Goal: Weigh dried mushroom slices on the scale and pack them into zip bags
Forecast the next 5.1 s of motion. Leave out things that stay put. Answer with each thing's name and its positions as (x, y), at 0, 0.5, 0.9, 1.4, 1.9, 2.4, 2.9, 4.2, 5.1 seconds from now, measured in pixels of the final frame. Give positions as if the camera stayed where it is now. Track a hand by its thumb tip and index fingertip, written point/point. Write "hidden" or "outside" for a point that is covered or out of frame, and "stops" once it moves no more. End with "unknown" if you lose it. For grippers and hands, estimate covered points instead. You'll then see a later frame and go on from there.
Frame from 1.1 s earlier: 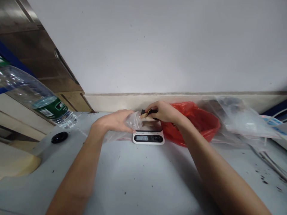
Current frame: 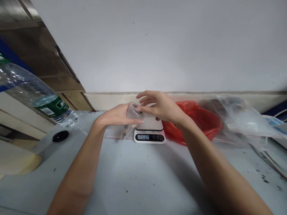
clear zip bag: (128, 122) (126, 120) (129, 122) (132, 120) (152, 119) (154, 122) (153, 122) (156, 119) (283, 72)
bunch of dried mushroom slices: (125, 131) (118, 130) (121, 133) (127, 135) (152, 128) (152, 133) (151, 131) (154, 127) (232, 81)
left hand: (145, 122)/(140, 112) (137, 123)/(133, 111) (140, 126)/(140, 114) (144, 112)/(147, 103) (148, 109)/(145, 105) (149, 105)/(145, 109) (149, 107)/(149, 113) (147, 104)/(141, 113) (222, 105)/(219, 109)
right hand: (136, 110)/(134, 103) (162, 120)/(151, 115) (148, 111)/(141, 109) (146, 113)/(153, 115) (151, 105)/(167, 108) (153, 110)/(164, 109) (151, 109)/(158, 113) (171, 104)/(186, 109) (280, 79)/(257, 82)

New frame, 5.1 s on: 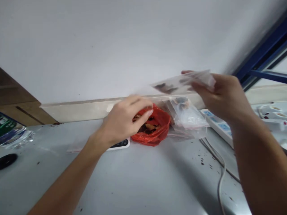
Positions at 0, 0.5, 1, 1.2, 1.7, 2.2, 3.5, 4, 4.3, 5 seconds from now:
clear zip bag: (182, 83) (182, 113) stops
left hand: (150, 111)/(153, 114) (147, 130)/(148, 133) (151, 130)/(150, 133) (146, 129)/(147, 131) (129, 128)/(131, 132) (130, 129)/(131, 134) (142, 150)/(139, 143) (141, 137)/(136, 145) (141, 140)/(138, 143) (140, 138)/(140, 140)
right hand: (188, 87)/(179, 89) (179, 109)/(176, 99) (172, 109)/(174, 98) (165, 108)/(162, 103) (149, 135)/(143, 128) unknown

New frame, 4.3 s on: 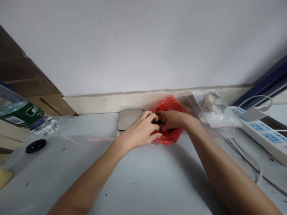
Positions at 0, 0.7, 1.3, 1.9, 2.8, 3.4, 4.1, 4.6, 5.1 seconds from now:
bunch of dried mushroom slices: hidden (167, 113) (161, 106) (130, 119) (130, 119) (131, 118) (130, 118) (128, 118) (127, 118)
left hand: (161, 134)/(157, 137) (161, 132)/(159, 134) (129, 123)/(126, 127) (105, 128)/(105, 128) (114, 131)/(116, 130) (104, 146)/(106, 138) (107, 144)/(107, 136) (108, 142)/(107, 135) (109, 142)/(108, 134)
right hand: (164, 128)/(155, 118) (168, 118)/(160, 118) (156, 113)/(150, 109) (132, 124)/(127, 124) (136, 117)/(131, 118) (145, 124)/(136, 115) (137, 125)/(133, 116) (137, 122)/(132, 118) (136, 121)/(134, 116)

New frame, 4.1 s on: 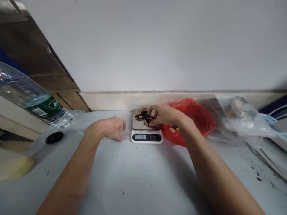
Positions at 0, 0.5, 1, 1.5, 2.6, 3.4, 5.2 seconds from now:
left hand: (123, 141)/(121, 133) (123, 140)/(121, 132) (125, 140)/(122, 132) (124, 140)/(120, 132) (126, 139)/(122, 131) (128, 140)/(124, 130) (117, 138)/(119, 138)
right hand: (152, 125)/(148, 116) (152, 122)/(146, 118) (152, 121)/(150, 116) (157, 118)/(155, 113) (153, 117)/(150, 114) (154, 113)/(153, 111) (185, 118)/(180, 116)

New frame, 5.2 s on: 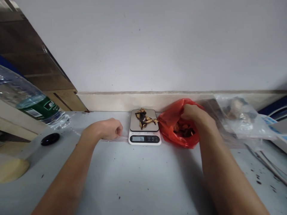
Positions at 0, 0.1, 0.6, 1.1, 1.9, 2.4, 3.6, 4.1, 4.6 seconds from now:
left hand: (115, 140)/(117, 140) (115, 140)/(117, 140) (116, 142)/(117, 141) (124, 136)/(121, 137) (125, 132)/(126, 135) (125, 133)/(126, 134) (124, 131)/(125, 131) (124, 133)/(126, 132) (118, 139)/(118, 133)
right hand: (184, 119)/(179, 117) (184, 118)/(179, 117) (152, 114)/(148, 112) (181, 125)/(173, 127) (174, 128)/(174, 128) (181, 124)/(177, 127) (152, 117)/(146, 118) (154, 117)/(149, 121) (162, 115)/(155, 116)

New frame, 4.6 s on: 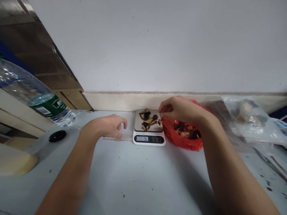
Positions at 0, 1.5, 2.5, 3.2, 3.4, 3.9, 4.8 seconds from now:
bunch of dried mushroom slices: (148, 119) (148, 119) (148, 119) (145, 119) (146, 119) (147, 118) (143, 112)
clear zip bag: (120, 134) (121, 126) (126, 122) (125, 123) (126, 124) (127, 126) (128, 126)
left hand: (122, 138)/(123, 132) (125, 114)/(122, 104) (132, 130)/(134, 110) (131, 130)/(134, 111) (133, 132)/(137, 114) (134, 133)/(137, 121) (145, 128)/(142, 121)
right hand: (167, 115)/(160, 117) (128, 115)/(127, 119) (142, 125)/(147, 116) (148, 126)/(149, 124) (149, 125)/(150, 124) (152, 123)/(150, 122) (138, 117)/(134, 118)

